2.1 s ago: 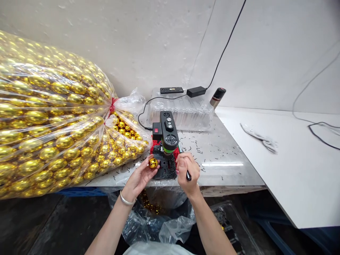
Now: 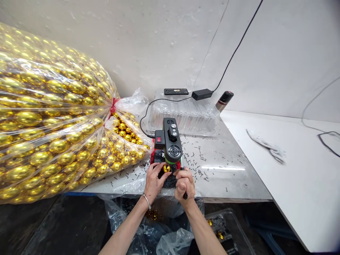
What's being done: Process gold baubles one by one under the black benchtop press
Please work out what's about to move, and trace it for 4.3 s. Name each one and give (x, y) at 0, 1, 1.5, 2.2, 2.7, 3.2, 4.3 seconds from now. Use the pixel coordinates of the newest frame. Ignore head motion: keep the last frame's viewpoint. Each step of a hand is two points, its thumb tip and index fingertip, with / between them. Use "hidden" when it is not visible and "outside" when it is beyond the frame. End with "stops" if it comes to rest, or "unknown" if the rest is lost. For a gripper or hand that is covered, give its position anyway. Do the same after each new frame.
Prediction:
black press lever handle: (185, 194) (194, 192) (193, 192) (193, 192) (192, 192) (196, 190) (187, 195)
gold bauble: hidden hidden hidden (135, 137) (149, 163) (160, 167) (167, 168)
left hand: (167, 171)/(166, 164) (150, 179)/(155, 170) (148, 141)/(144, 143) (139, 130)/(139, 132) (146, 162)/(148, 159) (162, 166)/(160, 161) (169, 172)/(166, 165)
right hand: (182, 183)/(175, 185) (187, 174)/(181, 186) (187, 175)/(181, 186) (186, 175)/(182, 187) (186, 175)/(181, 185) (187, 172)/(182, 182) (183, 181)/(178, 187)

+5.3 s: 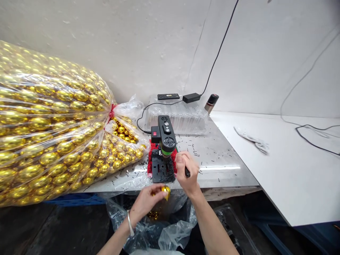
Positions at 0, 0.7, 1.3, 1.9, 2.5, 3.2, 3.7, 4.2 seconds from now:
black press lever handle: (187, 172) (186, 176) (186, 177) (185, 179) (176, 182) (186, 175) stops
gold bauble: hidden (153, 174) (159, 164) (164, 165) (164, 166) (157, 210) hidden hidden
open clear plastic bag: (154, 223) (154, 223) (154, 223) (154, 223) (154, 223) (154, 223) (153, 220) (151, 216)
left hand: (168, 192)/(166, 188) (157, 174)/(156, 169) (164, 164)/(160, 160) (166, 167)/(165, 161) (166, 167)/(165, 162) (163, 215)/(161, 200) (172, 252)/(173, 252) (164, 247)/(167, 243)
right hand: (180, 158)/(177, 168) (178, 163)/(176, 172) (178, 164)/(174, 170) (178, 167)/(174, 173) (175, 173)/(171, 177) (180, 162)/(175, 171) stops

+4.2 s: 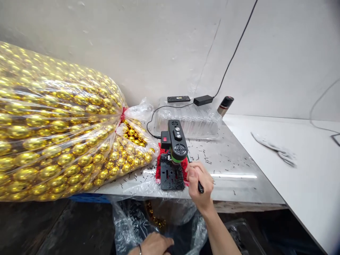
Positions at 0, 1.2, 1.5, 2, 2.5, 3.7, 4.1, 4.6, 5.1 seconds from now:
gold bauble: hidden hidden (153, 158) (169, 170) (172, 170) (176, 223) hidden hidden hidden
gold bauble: hidden hidden (146, 168) hidden hidden hidden (159, 194) (164, 170) (172, 171)

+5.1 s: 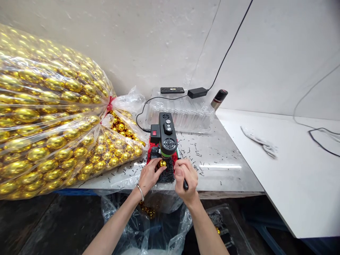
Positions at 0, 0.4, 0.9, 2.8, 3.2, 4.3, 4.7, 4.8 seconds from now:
black press lever handle: (185, 184) (180, 186) (178, 186) (187, 181) stops
gold bauble: hidden hidden hidden hidden hidden (142, 167) (147, 163) (154, 164)
left hand: (164, 165)/(163, 159) (165, 166)/(164, 160) (165, 165)/(164, 160) (141, 127)/(139, 131) (129, 118)/(125, 122) (138, 166)/(144, 165) (150, 164)/(150, 160) (158, 165)/(156, 159)

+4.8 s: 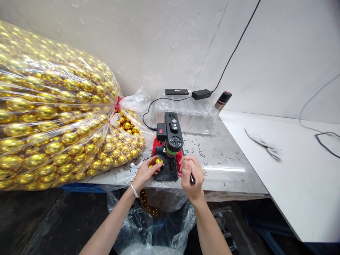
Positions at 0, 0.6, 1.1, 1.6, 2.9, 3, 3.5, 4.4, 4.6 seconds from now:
black press lever handle: (192, 179) (192, 181) (185, 183) (197, 175) (191, 180) (192, 180) (191, 181) (184, 183) (196, 176)
gold bauble: (159, 162) (167, 163) (168, 162) (166, 163) hidden hidden hidden hidden hidden
gold bauble: hidden hidden hidden (159, 167) (161, 162) (164, 162) (166, 163) (168, 162) (165, 164)
left hand: (162, 163)/(161, 158) (172, 167)/(169, 160) (171, 167)/(168, 161) (170, 170)/(167, 162) (165, 164)/(162, 158) (166, 165)/(164, 158) (168, 166)/(167, 159) (170, 166)/(168, 159) (168, 169)/(166, 160)
right hand: (185, 164)/(181, 174) (185, 166)/(181, 175) (183, 173)/(177, 177) (188, 161)/(184, 173) (185, 165)/(182, 175) (185, 165)/(181, 175) (184, 167)/(181, 175) (182, 172)/(176, 177) (187, 163)/(183, 172)

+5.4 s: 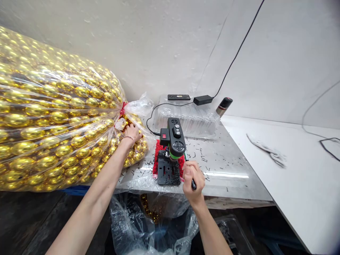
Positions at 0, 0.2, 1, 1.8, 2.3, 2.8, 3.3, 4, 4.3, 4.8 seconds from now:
black press lever handle: (193, 185) (193, 184) (194, 185) (194, 185) (194, 185) (193, 186) (188, 188) (200, 180) (197, 182) (195, 183)
gold bauble: hidden hidden (162, 169) (170, 166) (168, 166) (169, 166) (170, 168) (168, 168) (170, 212) hidden
gold bauble: hidden hidden (156, 179) hidden hidden hidden hidden hidden (155, 219) (161, 187)
left hand: (142, 134)/(138, 129) (143, 138)/(138, 134) (165, 169)/(165, 162) (172, 170)/(170, 162) (171, 169)/(169, 162) (172, 171)/(170, 163) (172, 170)/(171, 165) (171, 173)/(169, 165) (166, 198)/(169, 211) (160, 181)/(166, 178)
right hand: (188, 170)/(183, 179) (188, 170)/(183, 179) (188, 169)/(184, 179) (187, 171)/(184, 179) (187, 171)/(183, 180) (187, 171)/(183, 180) (185, 177)/(180, 181) (191, 166)/(186, 176) (190, 167)/(186, 178) (189, 169)/(185, 179)

